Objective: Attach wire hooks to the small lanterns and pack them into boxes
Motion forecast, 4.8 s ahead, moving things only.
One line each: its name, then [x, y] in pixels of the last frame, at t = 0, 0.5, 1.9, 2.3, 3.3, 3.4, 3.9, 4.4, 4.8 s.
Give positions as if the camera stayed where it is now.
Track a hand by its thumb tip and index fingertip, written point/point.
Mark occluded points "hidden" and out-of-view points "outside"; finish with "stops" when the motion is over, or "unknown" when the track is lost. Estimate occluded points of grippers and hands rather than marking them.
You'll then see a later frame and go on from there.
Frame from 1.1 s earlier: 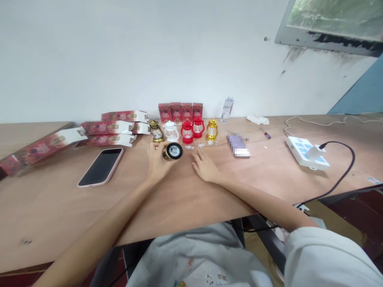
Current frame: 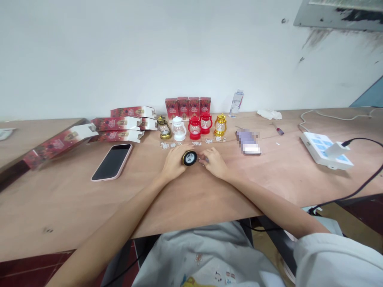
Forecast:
left hand: [186, 161]/[194, 150] [190, 158]/[188, 147] [192, 159]/[192, 152] [188, 156]/[186, 148] stops
right hand: [200, 160]/[197, 157] [199, 154]/[199, 155] [200, 156]/[195, 158] [203, 148]/[205, 148] [207, 149]/[208, 147] [206, 150]/[207, 147] [201, 151]/[201, 147] [202, 156]/[206, 156] [203, 157]/[208, 155]

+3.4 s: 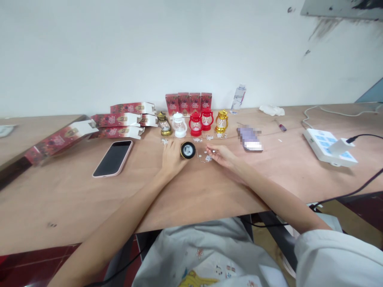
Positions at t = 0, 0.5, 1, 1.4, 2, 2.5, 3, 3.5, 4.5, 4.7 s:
bronze mini lantern: [187, 150] [189, 152] [189, 151] [189, 152] [189, 152] [192, 153] [192, 153] [189, 151] [192, 154] [193, 156]
left hand: [189, 153]/[186, 144] [190, 154]/[189, 146] [190, 153]/[188, 145] [189, 153]/[188, 145] [189, 154]/[189, 146] [192, 155]/[192, 148] [195, 155]/[192, 147] [194, 154]/[190, 145] [196, 156]/[193, 148] [196, 156]/[195, 149]
right hand: [207, 147]/[208, 144] [202, 148]/[202, 144] [203, 152]/[207, 153] [204, 154]/[209, 152] [206, 153]/[205, 153] [203, 147]/[202, 149] [207, 141]/[209, 146] [218, 146]/[215, 137] [200, 151]/[197, 145] [201, 153]/[196, 154]

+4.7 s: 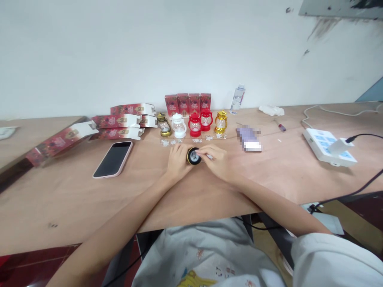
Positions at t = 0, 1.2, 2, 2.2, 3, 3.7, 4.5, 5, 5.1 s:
bronze mini lantern: [192, 156] [186, 151] [194, 156] [193, 155] [182, 147] [187, 151] [191, 155] stops
small white battery cover: [208, 158] [208, 158] [208, 158] [208, 158] [208, 158] [205, 146] [196, 156] stops
left hand: [196, 157]/[195, 150] [190, 153]/[185, 144] [197, 158]/[195, 150] [198, 157]/[195, 149] [191, 150]/[179, 138] [193, 153]/[186, 142] [200, 158]/[192, 150] [196, 158]/[192, 148] [196, 159]/[193, 148]
right hand: [200, 153]/[195, 155] [201, 155]/[200, 157] [199, 152]/[196, 152] [200, 154]/[192, 152] [208, 150]/[203, 142] [204, 147]/[208, 145] [198, 161]/[199, 160] [199, 162]/[196, 164] [199, 161]/[196, 165]

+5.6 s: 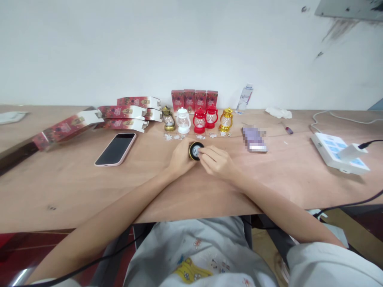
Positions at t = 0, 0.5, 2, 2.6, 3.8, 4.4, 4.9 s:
right hand: [202, 158]/[198, 161] [201, 158]/[197, 161] [210, 151]/[209, 152] [210, 152]/[209, 152] [204, 150]/[199, 149] [205, 150]/[201, 152] [203, 155]/[197, 156]

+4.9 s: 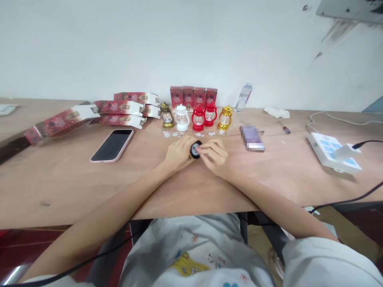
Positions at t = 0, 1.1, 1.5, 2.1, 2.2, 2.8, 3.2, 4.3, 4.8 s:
bronze mini lantern: [195, 149] [195, 150] [195, 153] [183, 138] [178, 134] [181, 137] [188, 141] [192, 142] [191, 142]
small white battery cover: [195, 149] [195, 151] [195, 154] [184, 137] [175, 128] hidden hidden hidden hidden
left hand: [200, 152]/[198, 142] [195, 147]/[198, 142] [196, 148]/[199, 145] [192, 141]/[182, 128] [187, 134]/[174, 124] [176, 128]/[176, 130] [183, 132]/[183, 134] [186, 133]/[189, 135] [187, 134]/[190, 136]
right hand: [201, 152]/[195, 153] [204, 149]/[199, 152] [203, 149]/[200, 153] [202, 148]/[202, 145] [201, 152]/[201, 147] [206, 149]/[203, 143] [213, 131]/[216, 136] [212, 136]/[217, 136] [212, 136]/[217, 137]

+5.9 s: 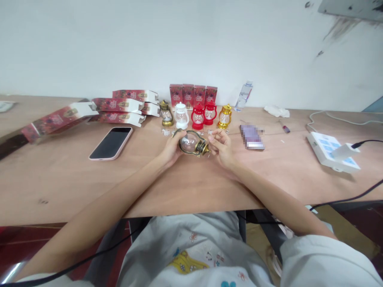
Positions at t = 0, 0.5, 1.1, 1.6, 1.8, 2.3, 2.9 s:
bronze mini lantern: [191, 143] [194, 139] [194, 137] [202, 147] [203, 151] [200, 149] [191, 138]
thin wire hook: [209, 148] [214, 142] [217, 135] [224, 134] [222, 134] [217, 135] [210, 133]
left hand: [187, 132]/[188, 134] [188, 131]/[188, 132] [194, 135]/[187, 134] [199, 157]/[197, 150] [200, 157]/[198, 155] [195, 149]/[196, 152] [184, 134]/[188, 133]
right hand: [209, 137]/[214, 136] [214, 130]/[218, 131] [223, 127]/[227, 127] [223, 131]/[228, 125] [220, 132]/[225, 126] [214, 135]/[218, 128] [211, 137]/[216, 129]

